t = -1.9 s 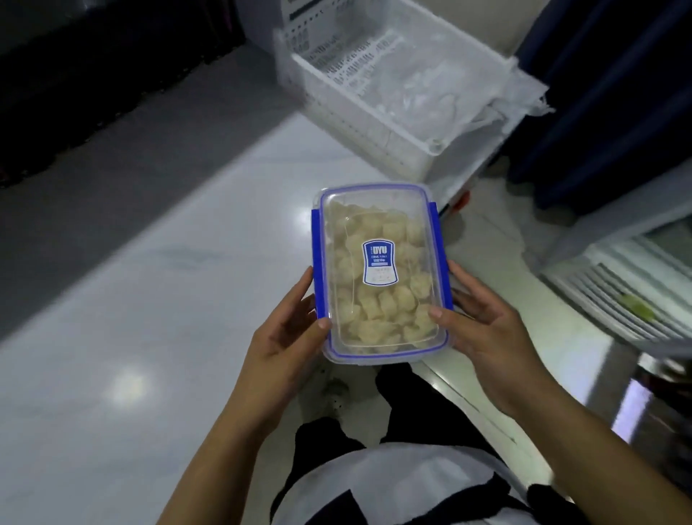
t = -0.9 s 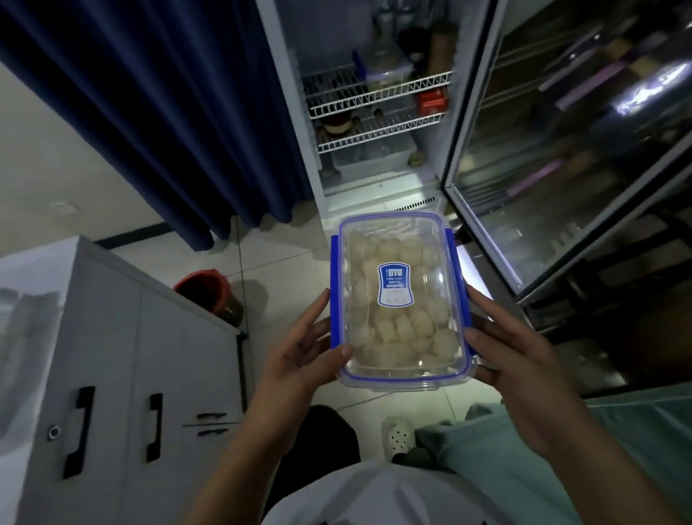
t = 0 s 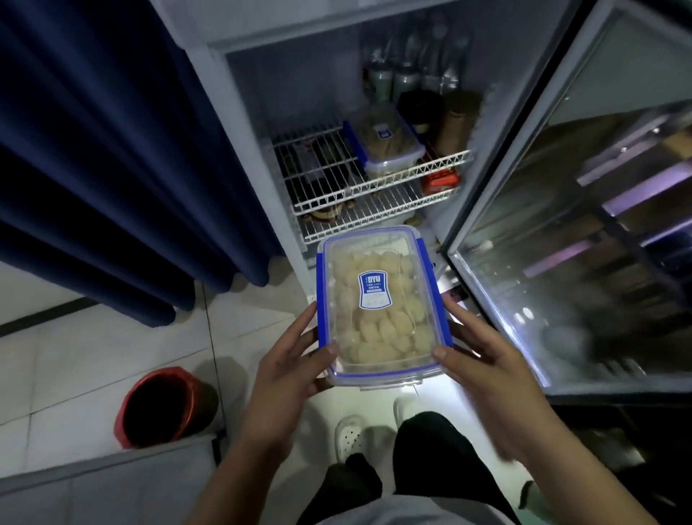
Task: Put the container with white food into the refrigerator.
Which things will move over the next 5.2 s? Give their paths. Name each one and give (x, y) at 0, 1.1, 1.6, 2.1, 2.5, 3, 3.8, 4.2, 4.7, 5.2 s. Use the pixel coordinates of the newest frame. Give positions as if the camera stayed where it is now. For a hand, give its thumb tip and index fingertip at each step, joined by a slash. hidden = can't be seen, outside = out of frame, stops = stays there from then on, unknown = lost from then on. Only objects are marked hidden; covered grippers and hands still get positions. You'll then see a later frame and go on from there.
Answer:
clear blue-clip container of white food: (379, 305) (335, 195) (323, 170) (316, 164) (320, 163) (320, 163) (320, 163) (320, 163) (320, 163) hidden
glass refrigerator door: (589, 233) (589, 233) (589, 233) (589, 233) (589, 233) (589, 233) (589, 233) (575, 274) (512, 294) (437, 194)
left hand: (335, 347)/(318, 301) (356, 221)/(332, 190) (331, 194)/(335, 164) (346, 206)/(338, 165) (346, 209)/(343, 166) (379, 197)/(365, 150) outside outside (635, 165)/(675, 151) (375, 206)/(380, 118)
right hand: (432, 350)/(441, 298) (367, 189)/(373, 174) (375, 172)/(376, 152) (387, 197)/(384, 158) (388, 199)/(384, 159) (425, 190)/(422, 146) outside outside outside/(681, 254) (412, 190)/(411, 104)

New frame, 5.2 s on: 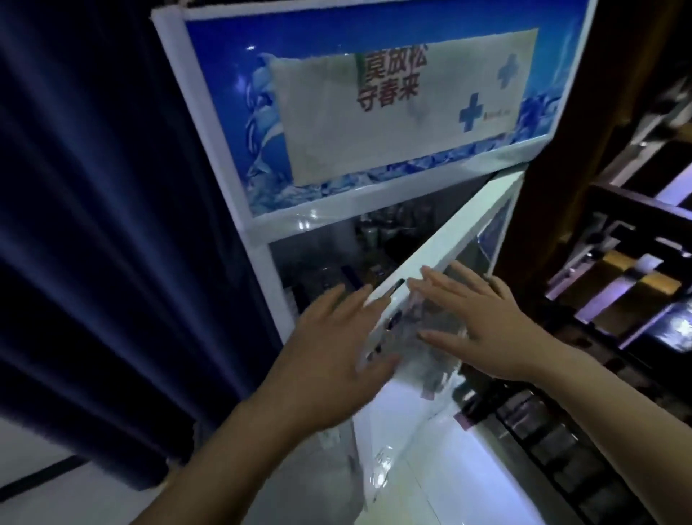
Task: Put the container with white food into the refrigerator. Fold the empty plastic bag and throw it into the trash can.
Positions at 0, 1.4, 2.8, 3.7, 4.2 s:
left hand: (400, 349)/(392, 288) (308, 431)/(249, 387) unknown
right hand: (421, 331)/(409, 275) (362, 387)/(339, 340) unknown

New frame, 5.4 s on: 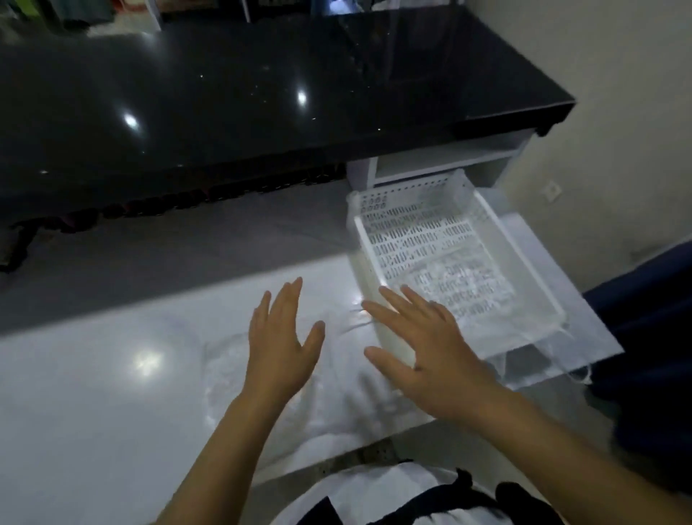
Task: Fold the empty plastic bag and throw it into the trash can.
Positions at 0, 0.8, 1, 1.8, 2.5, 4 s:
thin translucent plastic bag: (292, 384) (292, 384) (292, 384) (292, 384) (302, 393) (305, 377)
thin translucent plastic bag: (476, 298) (477, 290) (427, 264) (244, 393) (259, 392) (272, 380)
left hand: (319, 319)/(295, 282) (430, 259)/(448, 250) (375, 271)/(390, 241) (209, 432)/(199, 401) (255, 387)/(234, 360) (225, 373)/(245, 352)
right hand: (363, 346)/(355, 297) (506, 345)/(499, 313) (469, 300)/(468, 259) (256, 389)/(253, 350) (268, 396)/(257, 361) (270, 444)/(260, 402)

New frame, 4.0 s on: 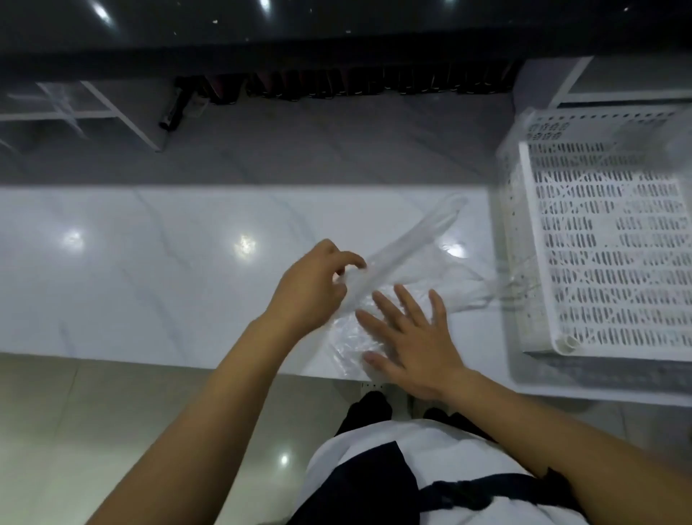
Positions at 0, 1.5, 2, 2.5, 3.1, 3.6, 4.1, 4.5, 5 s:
thin translucent plastic bag: (389, 303) (395, 337) (351, 339) (331, 320) (372, 322) (391, 335) (389, 342) (389, 372) (389, 369)
thin translucent plastic bag: (389, 298) (395, 354) (338, 361) (307, 354) (351, 348) (369, 356) (366, 353) (369, 377) (374, 383)
left hand: (340, 276)/(363, 262) (377, 334)/(360, 297) (301, 391)/(290, 384) (270, 349)/(261, 329) (401, 360)/(353, 303) (363, 332)/(360, 296) (366, 347)/(360, 308) (348, 392)/(356, 356) (350, 376)/(357, 365)
right hand: (366, 353)/(361, 312) (406, 314)/(403, 278) (348, 333)/(341, 292) (338, 378)/(312, 343) (383, 337)/(370, 299) (393, 339)/(375, 319) (382, 362)/(384, 316) (396, 396)/(389, 345) (407, 383)/(405, 379)

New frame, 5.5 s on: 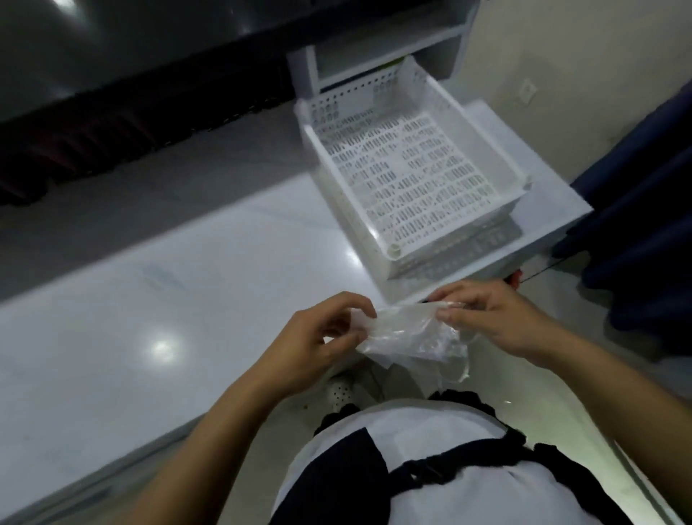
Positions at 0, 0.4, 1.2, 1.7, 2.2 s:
thin translucent plastic bag: (411, 336) (660, 332) outside (615, 192) (516, 243)
thin translucent plastic bag: (411, 336) (660, 332) outside (615, 192) (516, 243)
left hand: (359, 333)/(368, 313) (635, 325)/(674, 300) outside (634, 219)/(620, 210) (540, 248)/(526, 254)
right hand: (434, 312)/(423, 309) (674, 321)/(672, 317) outside (640, 187)/(629, 165) (579, 238)/(570, 231)

